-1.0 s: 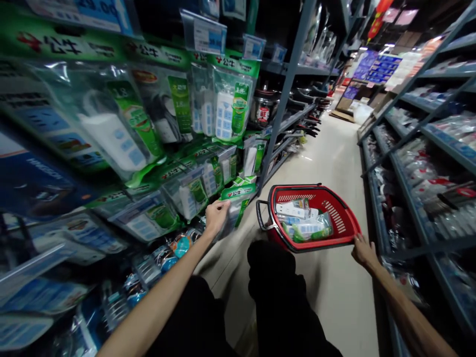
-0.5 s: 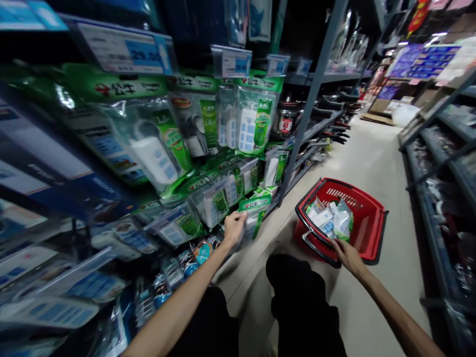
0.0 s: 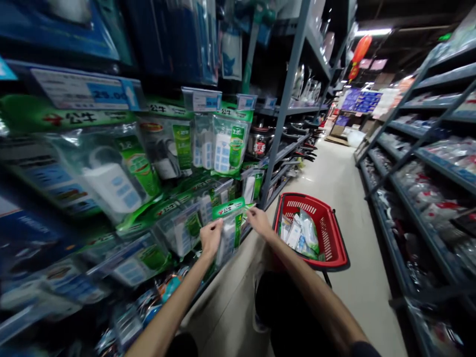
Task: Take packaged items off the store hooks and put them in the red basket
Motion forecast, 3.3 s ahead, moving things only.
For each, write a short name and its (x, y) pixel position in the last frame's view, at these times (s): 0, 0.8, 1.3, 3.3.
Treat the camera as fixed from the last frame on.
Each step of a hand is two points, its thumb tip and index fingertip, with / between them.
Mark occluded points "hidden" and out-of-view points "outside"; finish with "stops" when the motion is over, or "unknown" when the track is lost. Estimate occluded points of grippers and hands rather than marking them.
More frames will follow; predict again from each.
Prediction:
green power strip package: (229, 230) (219, 213) (222, 210) (210, 212)
left hand: (221, 221)/(222, 223) (215, 208)/(219, 209) (219, 209)/(225, 208) (209, 215)/(208, 214)
right hand: (245, 212)/(244, 215) (220, 199)/(220, 194) (227, 200)/(224, 193) (217, 199)/(213, 196)

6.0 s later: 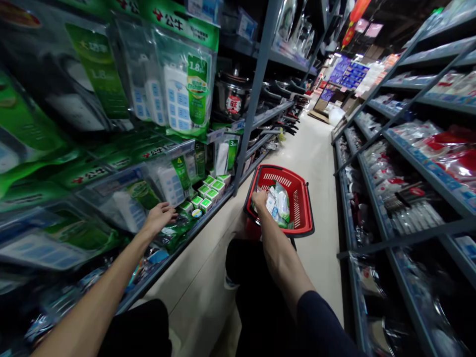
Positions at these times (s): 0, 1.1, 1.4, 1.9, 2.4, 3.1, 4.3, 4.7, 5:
white and blue AIGE power strip package: (269, 203) (279, 181) (280, 153) (105, 192) (144, 222) (154, 218) (156, 218) (149, 221) (158, 224)
left hand: (174, 209)/(171, 203) (186, 206)/(183, 201) (191, 194)/(192, 191) (143, 209)/(150, 204) (149, 230)/(159, 224) (144, 223)/(157, 222) (143, 224)/(155, 220) (137, 229)/(151, 223) (144, 236)/(156, 230)
right hand: (249, 185)/(250, 186) (268, 174)/(269, 176) (264, 164)/(277, 161) (157, 251)/(150, 215) (159, 200)/(161, 197) (167, 200)/(169, 197) (164, 202)/(172, 198) (160, 201)/(167, 202) (167, 191)/(174, 188)

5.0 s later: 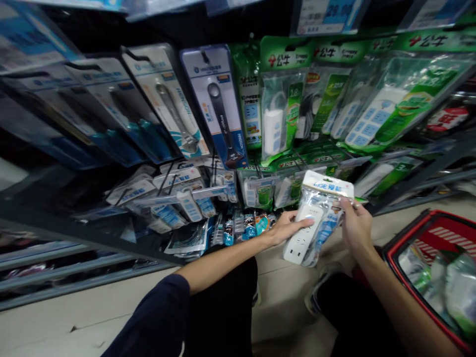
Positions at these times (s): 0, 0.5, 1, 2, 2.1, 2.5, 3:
white and blue AIGE power strip package: (318, 218) (319, 226) (321, 225) (223, 215) (214, 217) (207, 217) (207, 218)
left hand: (314, 222)/(311, 221) (318, 224)/(316, 228) (312, 224)/(311, 230) (217, 206)/(218, 207) (204, 209)/(208, 211) (193, 203)/(203, 206) (190, 205)/(198, 210)
right hand: (340, 198)/(339, 196) (347, 197)/(345, 195) (346, 198)/(346, 200) (231, 201)/(232, 199) (220, 204)/(221, 203) (213, 202)/(216, 202) (214, 201)/(218, 203)

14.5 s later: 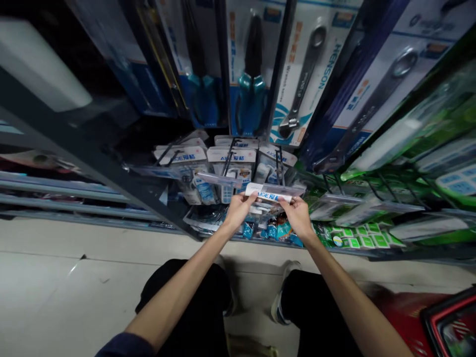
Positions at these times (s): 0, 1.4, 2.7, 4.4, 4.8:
white and blue AIGE power strip package: (267, 202) (272, 180) (284, 178) hidden hidden
left hand: (260, 191)/(260, 199) (264, 169)/(261, 172) (270, 198)/(268, 208) (289, 223)/(289, 220) (295, 230)/(296, 228)
right hand: (280, 196)/(280, 195) (288, 172)/(287, 174) (298, 203)/(297, 205) outside outside

